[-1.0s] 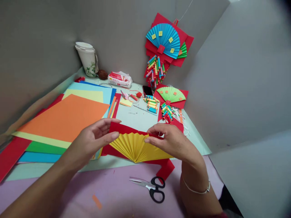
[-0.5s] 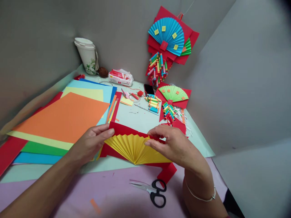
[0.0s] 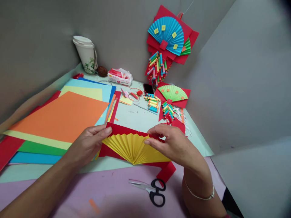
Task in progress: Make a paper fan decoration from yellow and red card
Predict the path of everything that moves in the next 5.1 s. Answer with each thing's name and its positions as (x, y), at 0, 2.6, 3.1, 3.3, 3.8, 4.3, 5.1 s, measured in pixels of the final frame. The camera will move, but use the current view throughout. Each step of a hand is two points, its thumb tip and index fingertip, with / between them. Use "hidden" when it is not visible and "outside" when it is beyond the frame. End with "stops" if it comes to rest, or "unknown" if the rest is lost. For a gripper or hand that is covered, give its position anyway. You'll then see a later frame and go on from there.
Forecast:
red card with yellow pleated fan: (134, 146) (135, 149) (134, 145) (134, 144) (134, 141) (132, 135) (134, 122)
left hand: (114, 129)/(119, 128) (114, 134)/(113, 133) unknown
right hand: (146, 142)/(148, 140) (147, 123)/(151, 132) (146, 132)/(143, 137) (153, 127)/(149, 132) (176, 114)/(173, 117) (166, 131)/(160, 133) (157, 137)/(163, 135)

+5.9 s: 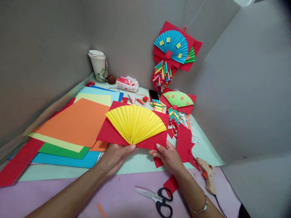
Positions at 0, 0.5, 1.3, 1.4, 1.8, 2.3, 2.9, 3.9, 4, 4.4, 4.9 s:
red card with yellow pleated fan: (135, 124) (134, 124) (135, 124) (135, 124) (135, 124) (136, 124) (135, 123) (135, 124) (139, 124) (136, 146) (134, 159)
left hand: (138, 146)/(138, 146) (137, 144)/(137, 149) (137, 144)/(140, 143) (134, 141)/(138, 139) (130, 136)/(129, 133) (131, 137)/(129, 135) (134, 140)/(135, 136) (133, 140)/(132, 141) (129, 135)/(128, 137) (119, 127)/(119, 124) (122, 133)/(122, 133)
right hand: (157, 144)/(158, 143) (155, 145)/(154, 146) (155, 145)/(154, 146) (155, 146)/(155, 146) (156, 145)/(155, 145) (156, 145)/(155, 145) (155, 145)/(156, 146) (156, 145)/(155, 146) (159, 144)/(159, 146) (162, 159)/(162, 165) (165, 145)/(166, 148)

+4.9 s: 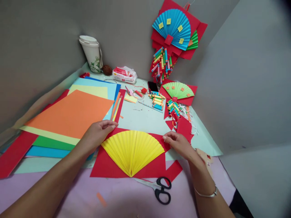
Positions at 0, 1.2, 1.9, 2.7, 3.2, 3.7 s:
left hand: (119, 125)/(118, 126) (117, 126)/(118, 127) (117, 125)/(117, 127) (110, 144)/(119, 126) (104, 149)/(120, 133) unknown
right hand: (164, 137)/(165, 140) (157, 139)/(160, 145) (162, 147)/(162, 149) (165, 153)/(166, 152) (166, 152)/(166, 152) (166, 152)/(165, 150)

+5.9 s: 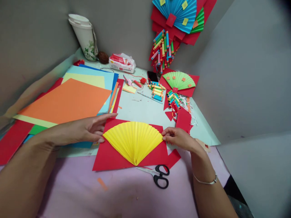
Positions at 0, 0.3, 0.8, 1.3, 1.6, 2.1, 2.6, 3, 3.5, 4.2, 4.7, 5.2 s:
red card with yellow pleated fan: (134, 142) (134, 141) (132, 137) (128, 129) (131, 126) (131, 116) (132, 119) (133, 120) (134, 123) (135, 122) (134, 120) (134, 120)
right hand: (163, 139)/(162, 138) (163, 139)/(162, 137) (165, 130)/(164, 129) (161, 132)/(161, 121) (162, 128)/(166, 125) (160, 127)/(158, 119) (159, 126)/(158, 122) (160, 126)/(158, 122) (161, 124)/(158, 122) (161, 124)/(155, 122) stops

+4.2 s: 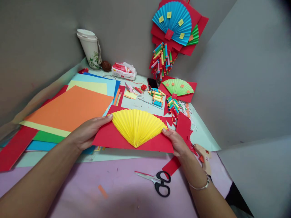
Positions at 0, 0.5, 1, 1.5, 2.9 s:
left hand: (116, 118)/(119, 119) (119, 124)/(123, 119) (121, 131)/(122, 122) stops
right hand: (162, 129)/(156, 128) (162, 130)/(157, 128) (161, 129)/(156, 128) (159, 131)/(155, 128) (157, 135)/(155, 129)

